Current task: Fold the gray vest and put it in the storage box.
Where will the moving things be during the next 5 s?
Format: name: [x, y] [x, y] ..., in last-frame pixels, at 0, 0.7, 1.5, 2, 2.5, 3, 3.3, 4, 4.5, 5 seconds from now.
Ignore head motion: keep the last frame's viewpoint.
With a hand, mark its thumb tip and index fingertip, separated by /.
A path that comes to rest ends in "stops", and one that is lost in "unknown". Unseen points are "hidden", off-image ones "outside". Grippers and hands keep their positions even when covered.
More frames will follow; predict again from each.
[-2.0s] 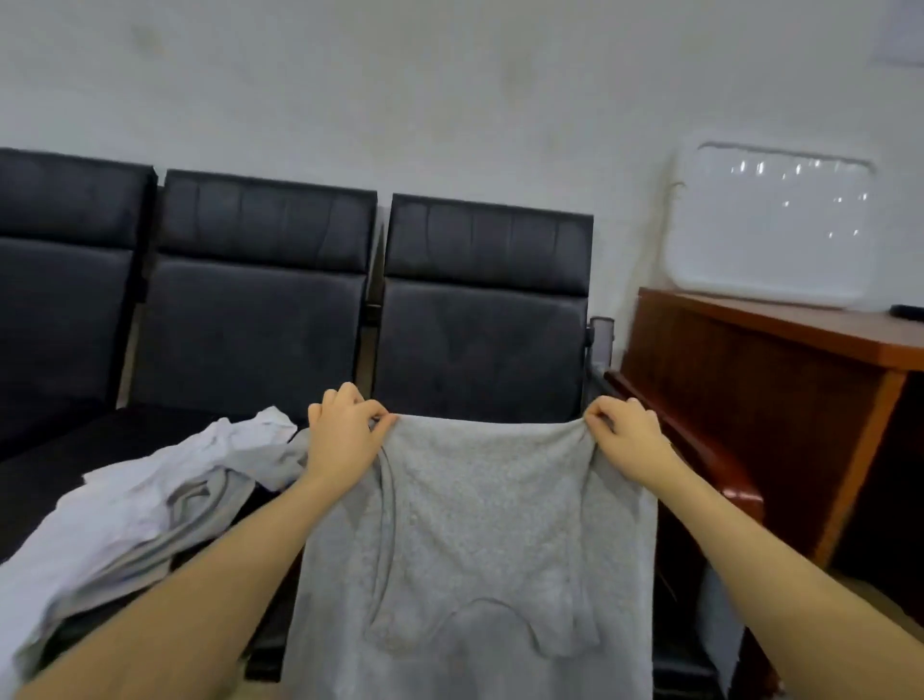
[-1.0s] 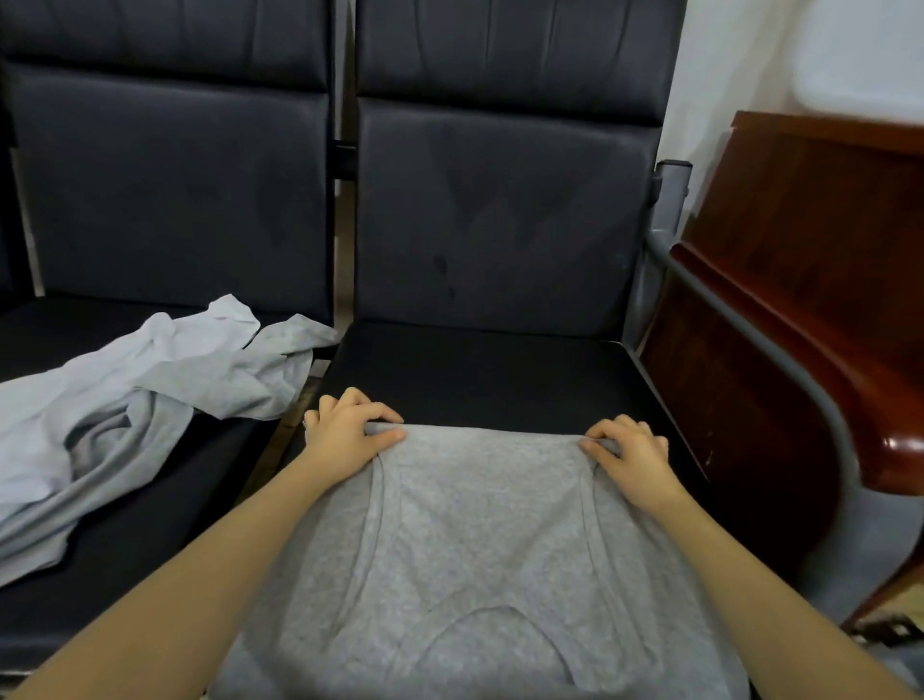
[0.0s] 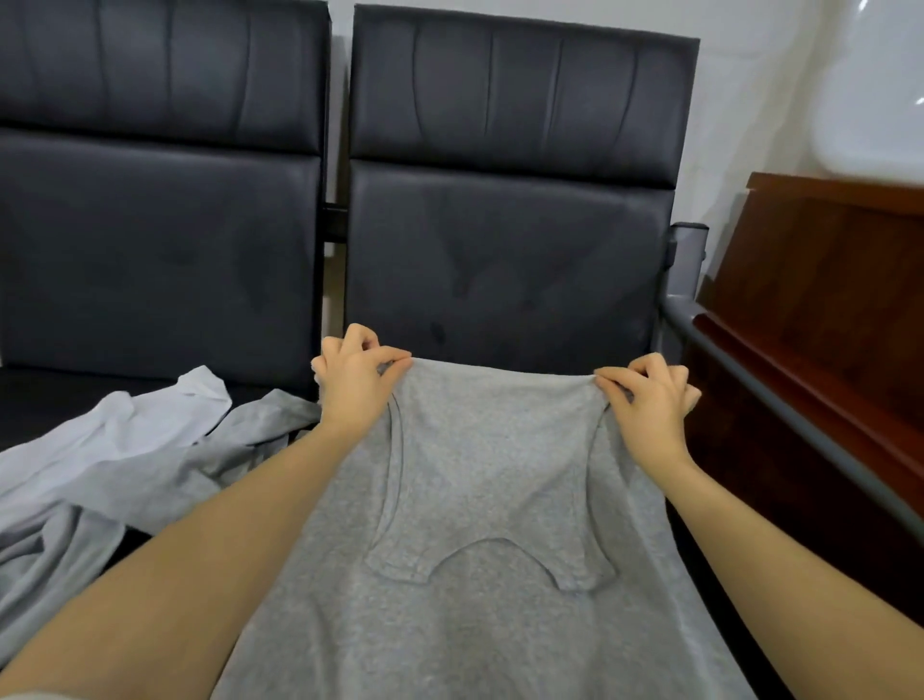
gray vest: [491, 541] [503, 677] outside outside outside outside [486, 691] [480, 656] stops
left hand: [406, 353]/[407, 354] [378, 432]/[379, 434] outside [424, 699]/[402, 600] [577, 584]/[562, 529] [649, 595]/[653, 546] [637, 589]/[623, 532] [579, 556]/[563, 502] [385, 555]/[370, 496] [336, 586]/[334, 522]
right hand: [604, 379]/[598, 373] [662, 484]/[654, 473] outside [602, 699]/[607, 620] [660, 539]/[677, 515] [710, 508]/[698, 491] [710, 526]/[697, 512] [616, 545]/[632, 509] [515, 557]/[513, 511] [458, 605]/[455, 546]

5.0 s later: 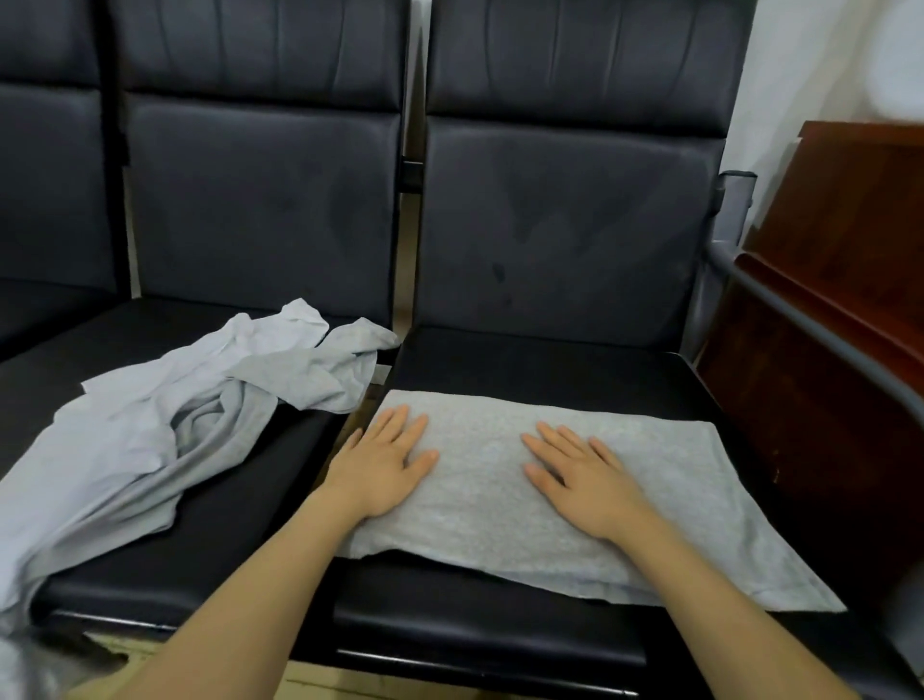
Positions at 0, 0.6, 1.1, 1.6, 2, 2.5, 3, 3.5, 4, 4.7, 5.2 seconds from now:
gray vest: [541, 498] [548, 495] [538, 513] [625, 519] [642, 522] [616, 501] [616, 501] [578, 480] [600, 489] [584, 483] [591, 537]
left hand: [433, 448]/[425, 409] [411, 430]/[417, 386] [456, 375]/[461, 327] [612, 391]/[619, 391] [677, 428]/[663, 381] [582, 445]/[583, 423] [565, 428]/[560, 401] [545, 486]/[531, 439] [580, 525]/[566, 466] [573, 534]/[551, 468] [521, 461]/[509, 426]
right hand: [528, 463]/[522, 430] [547, 465]/[538, 430] [501, 451]/[495, 428] [635, 478]/[626, 449] [691, 450]/[682, 440] [615, 434]/[602, 412] [606, 435]/[605, 414] [549, 457]/[551, 444] [654, 438]/[646, 472] [616, 511]/[614, 468] [672, 490]/[660, 468]

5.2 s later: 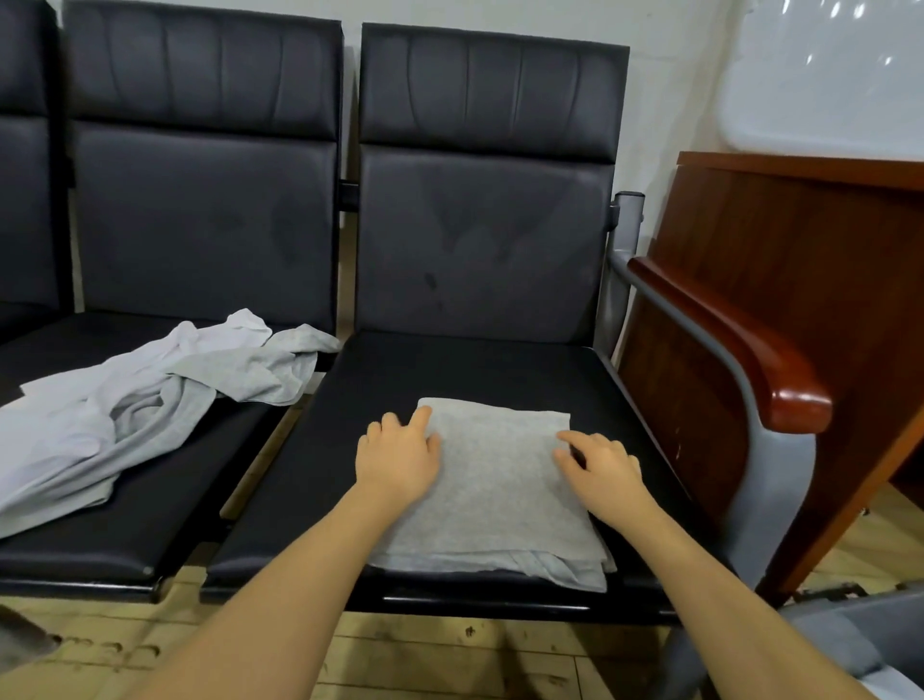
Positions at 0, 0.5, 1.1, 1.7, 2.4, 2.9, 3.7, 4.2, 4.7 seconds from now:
gray vest: [494, 491] [492, 491] [575, 421] outside outside outside outside hidden hidden
left hand: [433, 429]/[425, 403] [438, 422]/[447, 398] [539, 347]/[545, 303] outside outside outside outside [611, 378]/[620, 333] [193, 371]/[202, 357]
right hand: [558, 446]/[554, 432] [541, 439]/[522, 412] [653, 374]/[658, 332] outside outside outside outside [686, 398]/[678, 373] [281, 345]/[289, 340]

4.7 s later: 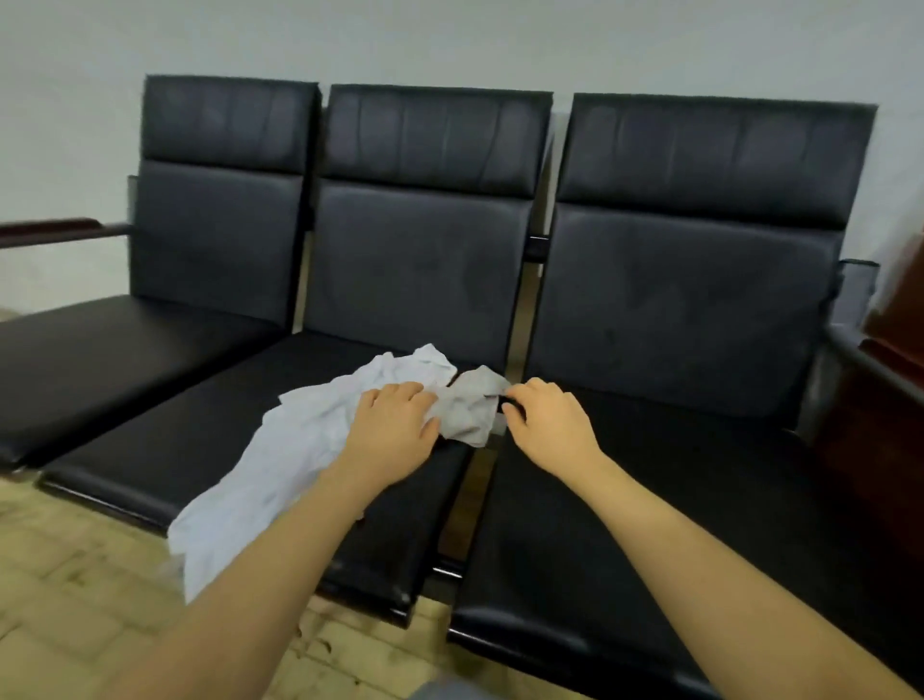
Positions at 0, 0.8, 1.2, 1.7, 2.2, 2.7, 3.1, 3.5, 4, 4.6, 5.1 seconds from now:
gray vest with neck label: [459, 407] [403, 410] [417, 425] [428, 421] [411, 378] [456, 367] [600, 402] [695, 511] [637, 535] [629, 516] [632, 515]
left hand: [438, 414]/[436, 399] [400, 437]/[386, 407] [432, 464]/[415, 440] [394, 416]/[400, 413] [370, 290]/[376, 282] [425, 199]/[434, 186] [628, 208]/[639, 203] [734, 377]/[736, 375] [617, 498]/[608, 475] [646, 505]/[639, 481] [636, 474]/[638, 480]
right hand: [508, 398]/[507, 392] [452, 391]/[445, 392] [523, 397]/[511, 401] [510, 413]/[507, 416] [501, 317]/[496, 318] [570, 239]/[563, 236] [764, 264]/[761, 260] [824, 423]/[813, 423] [688, 512]/[677, 479] [674, 487]/[665, 476] [654, 493]/[657, 470]

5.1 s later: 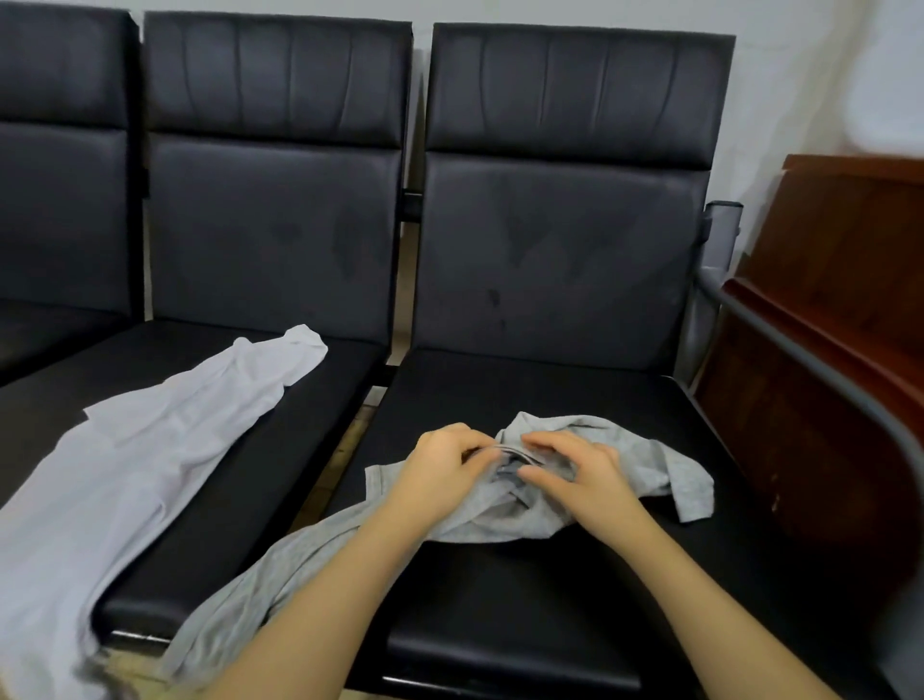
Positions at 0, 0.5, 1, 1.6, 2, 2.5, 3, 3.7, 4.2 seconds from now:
gray vest with neck label: [491, 494] [492, 493] [477, 513] [445, 516] [418, 535] [405, 541] [415, 544] [426, 534] [559, 406]
left hand: [496, 447]/[501, 453] [499, 428]/[508, 416] [433, 461]/[434, 455] [400, 455]/[404, 430] [418, 418]/[425, 386] [387, 464]/[398, 440] [396, 467]/[404, 461] [394, 348]/[401, 354] [415, 53]/[427, 70]
right hand: [514, 466]/[515, 441] [550, 435]/[535, 425] [577, 465]/[572, 469] [560, 467]/[534, 474] [447, 465]/[444, 453] [472, 445]/[463, 460] [486, 455]/[477, 465] [575, 422]/[571, 424] [796, 67]/[780, 83]

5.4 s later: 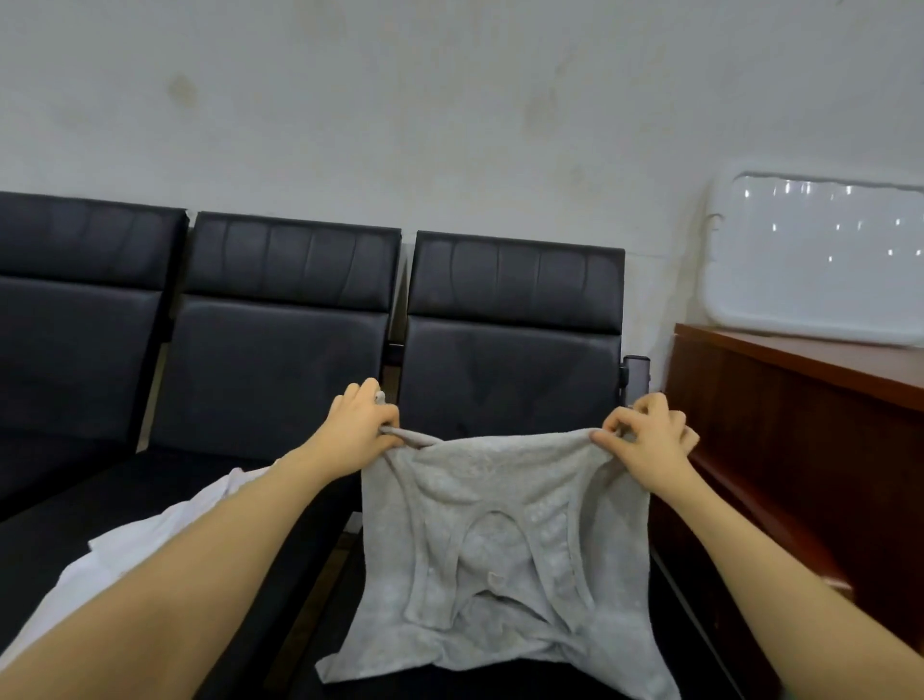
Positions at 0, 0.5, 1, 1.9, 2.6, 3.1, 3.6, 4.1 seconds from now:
gray vest with neck label: [498, 548] [498, 544] [496, 573] [454, 595] [464, 602] [495, 561] [528, 531] [552, 517]
left hand: [404, 431]/[394, 426] [399, 408]/[407, 408] [423, 517]/[410, 489] [423, 515]/[414, 519] [394, 491]/[395, 497] [375, 428]/[373, 431] [388, 318]/[385, 319] [383, 266]/[376, 271]
right hand: [591, 430]/[602, 437] [596, 442]/[602, 436] [602, 467]/[597, 472] [469, 498]/[474, 521] [511, 523]/[510, 513] [601, 458]/[597, 453] [690, 326]/[684, 324] [723, 282]/[730, 280]

